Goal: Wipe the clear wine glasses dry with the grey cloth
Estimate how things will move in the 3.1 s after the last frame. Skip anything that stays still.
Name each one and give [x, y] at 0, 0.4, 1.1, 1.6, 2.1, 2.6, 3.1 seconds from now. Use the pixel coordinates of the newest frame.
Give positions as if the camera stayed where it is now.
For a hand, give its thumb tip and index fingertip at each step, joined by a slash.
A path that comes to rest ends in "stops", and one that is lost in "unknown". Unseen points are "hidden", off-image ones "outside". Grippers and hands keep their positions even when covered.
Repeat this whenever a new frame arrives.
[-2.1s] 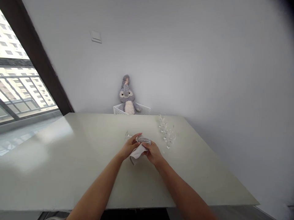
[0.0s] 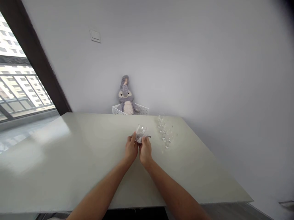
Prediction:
clear wine glass: [141, 133] [142, 134] [129, 140] [137, 139] [132, 144] [137, 147] [176, 151]
grey cloth: [143, 139] [144, 140] [140, 142] [149, 143] [143, 148] [143, 166] [144, 163]
left hand: [136, 141]/[135, 133] [140, 141]/[138, 135] [133, 134]/[133, 138] [144, 142]/[137, 134] [137, 146]/[128, 139] [147, 148]/[137, 136] [146, 165]/[149, 155]
right hand: [144, 137]/[142, 136] [141, 139]/[142, 139] [139, 149]/[134, 144] [146, 148]/[145, 142] [148, 148]/[142, 146] [145, 160]/[149, 151] [171, 156]/[171, 161]

